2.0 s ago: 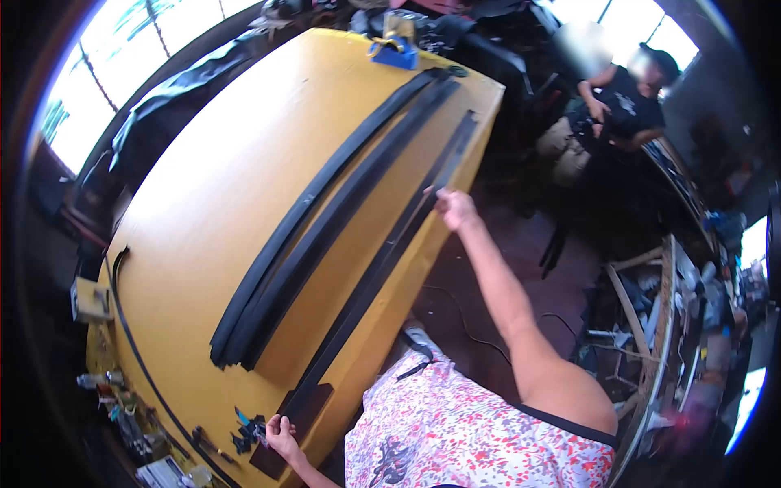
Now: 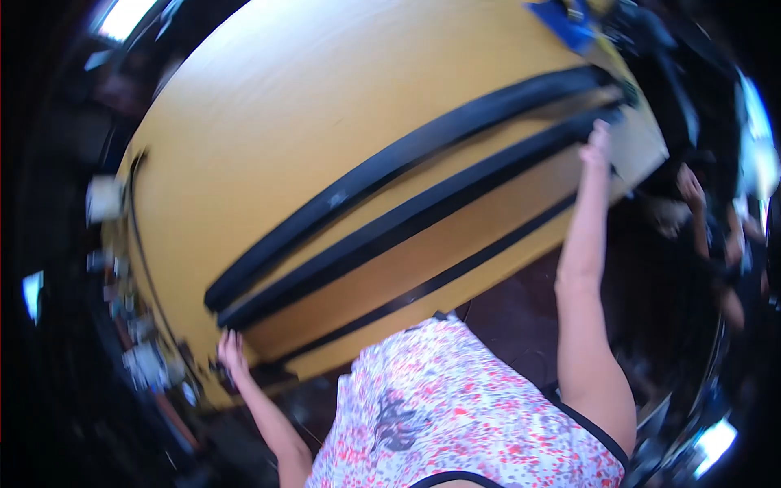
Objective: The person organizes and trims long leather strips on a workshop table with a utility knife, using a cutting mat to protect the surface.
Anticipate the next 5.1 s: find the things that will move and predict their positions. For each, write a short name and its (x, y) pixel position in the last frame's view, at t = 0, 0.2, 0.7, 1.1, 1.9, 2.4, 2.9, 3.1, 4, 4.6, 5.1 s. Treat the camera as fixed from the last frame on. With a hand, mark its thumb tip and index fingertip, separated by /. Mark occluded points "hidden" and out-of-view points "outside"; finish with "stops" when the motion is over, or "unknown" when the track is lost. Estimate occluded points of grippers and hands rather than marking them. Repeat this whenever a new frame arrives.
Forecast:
black leather strip marked L: (421, 290) (421, 290) (421, 290) (421, 290) (421, 290) (421, 290) (421, 290) (404, 274) (388, 282) (406, 268) (406, 269)
stack of black leather strips: (409, 217) (378, 233) (357, 233) (366, 229) (383, 215) (378, 201) stops
left hand: (231, 331)/(226, 327) (236, 332)/(232, 329) (235, 333)/(233, 332) (237, 330)/(237, 332) (252, 312)/(251, 307) (255, 336)/(254, 330) (265, 367)/(254, 364) (268, 366)/(256, 364) (257, 363)/(252, 360) stops
right hand: (594, 126)/(594, 125) (587, 123)/(577, 119) (547, 137)/(538, 142) (530, 145)/(526, 163) (520, 150)/(520, 170) (520, 170)/(524, 173) (359, 326)/(357, 316) (340, 343)/(331, 333) (349, 338)/(340, 329) (349, 335)/(346, 325) (438, 285)/(461, 268)

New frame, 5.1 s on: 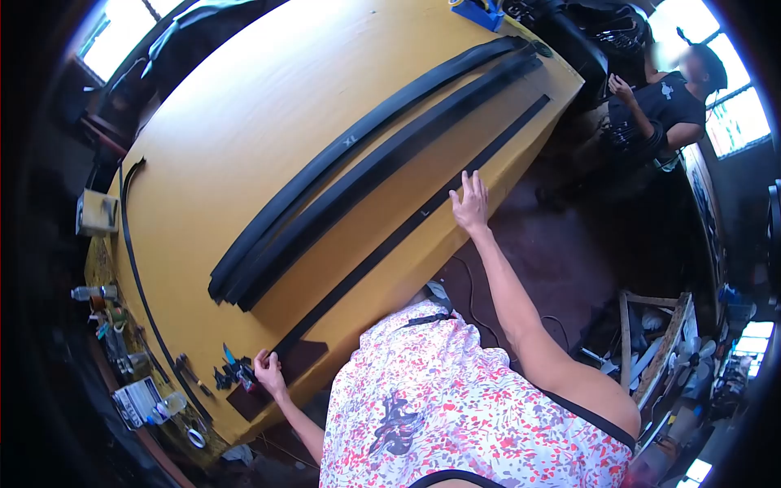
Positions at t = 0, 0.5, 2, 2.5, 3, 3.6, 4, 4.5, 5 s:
black leather strip marked L: (409, 227) (418, 198) (395, 207) stops
stack of black leather strips: (366, 177) (366, 177) (366, 177) (372, 179) (370, 179) (365, 182) (364, 187) (357, 188) (356, 190)
left hand: (273, 353)/(265, 350) (264, 347)/(261, 346) (241, 317)/(237, 315) (243, 302)/(245, 303) (243, 301)/(244, 305) (240, 300)/(243, 305) (247, 306)/(243, 303) stops
right hand: (448, 193)/(461, 174) (446, 169)/(463, 149) (415, 208)/(415, 206) (345, 217)/(347, 221) (344, 207)/(350, 216) (345, 208)/(350, 216) (347, 218)/(354, 224) (293, 270)/(290, 266) (298, 279)/(295, 272)

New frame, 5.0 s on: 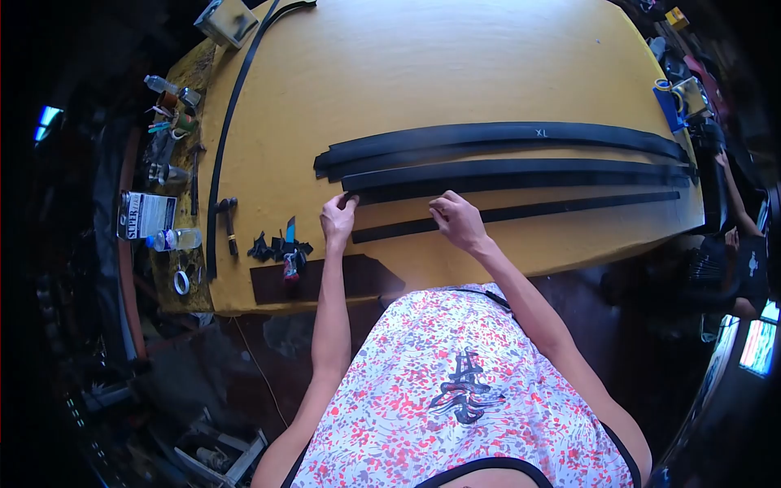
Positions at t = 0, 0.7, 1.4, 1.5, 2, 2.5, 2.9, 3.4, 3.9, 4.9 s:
utility knife with blue blade: (290, 249) (290, 249) (290, 249) (290, 249) (289, 244) (301, 262) (271, 257) (278, 264) (270, 272) hidden
left hand: (354, 197)/(347, 194) (354, 207)/(340, 194) (359, 206)/(345, 193) (359, 206)/(344, 194) (297, 245)/(286, 243) (304, 277)/(292, 269) (280, 272)/(265, 265) (287, 283)/(273, 274) (279, 289)/(266, 281) (313, 178)/(299, 170)
right hand: (436, 213)/(435, 204) (509, 182)/(502, 185) (507, 180)/(502, 184) (506, 180)/(499, 183) (506, 200)/(500, 198) (491, 221)/(485, 219) (486, 228)/(482, 225) (493, 235)/(488, 232) (490, 236)/(486, 233) (562, 306)/(560, 304)

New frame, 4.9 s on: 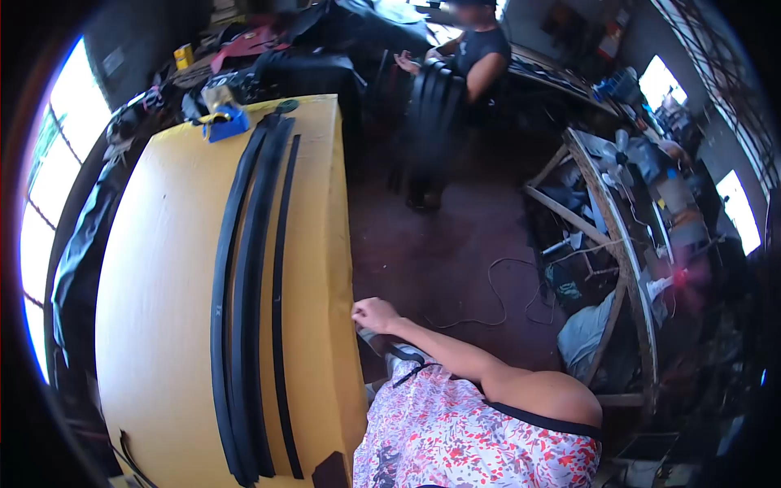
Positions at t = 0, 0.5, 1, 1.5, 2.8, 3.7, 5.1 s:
left hand: (253, 487)/outside (255, 473)/(249, 475) (307, 476)/(303, 475) (260, 476)/(262, 480) (215, 396)/(201, 390) (215, 374)/(199, 364) (465, 203)/(459, 203)
right hand: (355, 317)/(356, 316) (397, 333)/(395, 332) (441, 324)/(439, 322) (341, 328)/(339, 328) (329, 336)/(330, 332) (433, 334)/(433, 335) (544, 182)/(532, 182)

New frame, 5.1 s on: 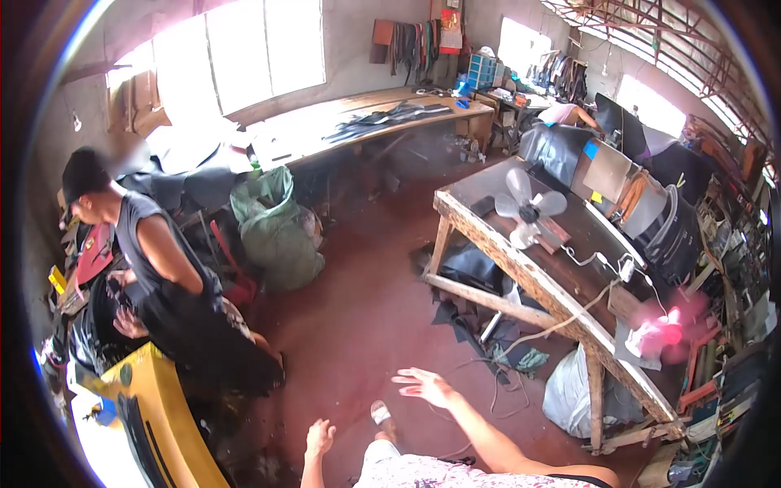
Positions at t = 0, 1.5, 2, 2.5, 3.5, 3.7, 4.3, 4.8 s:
leather strip with pale underside: hidden (392, 116) (392, 116) (395, 109) (376, 107) (376, 103) (386, 88) (386, 88)
left hand: (334, 426)/(331, 423) (342, 161)/(341, 164) (356, 121)/(358, 119) (354, 116)/(353, 115) (339, 133)/(335, 135) (336, 134)/(333, 134) (375, 117)/(375, 115) (378, 112)/(377, 111)
right hand: (417, 371)/(402, 374) (415, 200)/(416, 204) (406, 135)/(406, 137) (383, 124)/(382, 121) (405, 115)/(408, 115) (401, 113)/(403, 113) (381, 115)/(379, 114) (385, 110)/(382, 110)

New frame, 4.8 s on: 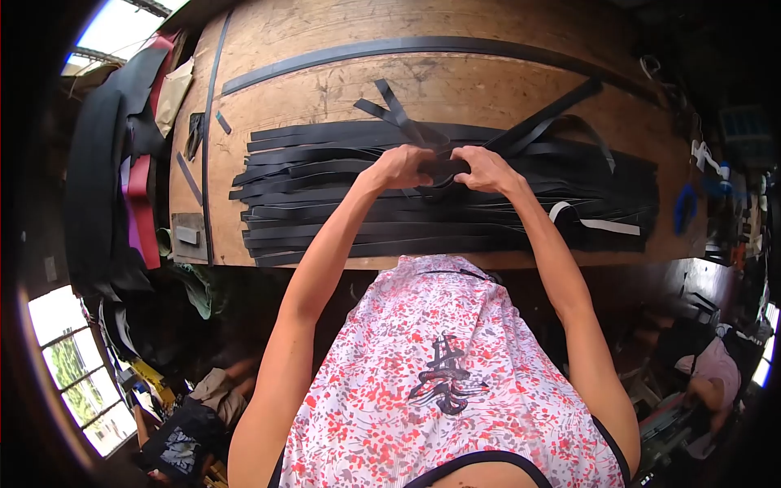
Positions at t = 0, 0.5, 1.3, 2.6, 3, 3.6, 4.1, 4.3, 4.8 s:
bunch of long black leather strips: (443, 167) (441, 171) (446, 186) hidden (646, 105) (491, 185) (468, 204) (453, 209) (474, 200)
left hand: (424, 184)/(431, 162) (424, 187)/(421, 166) (433, 207)/(434, 166) unknown

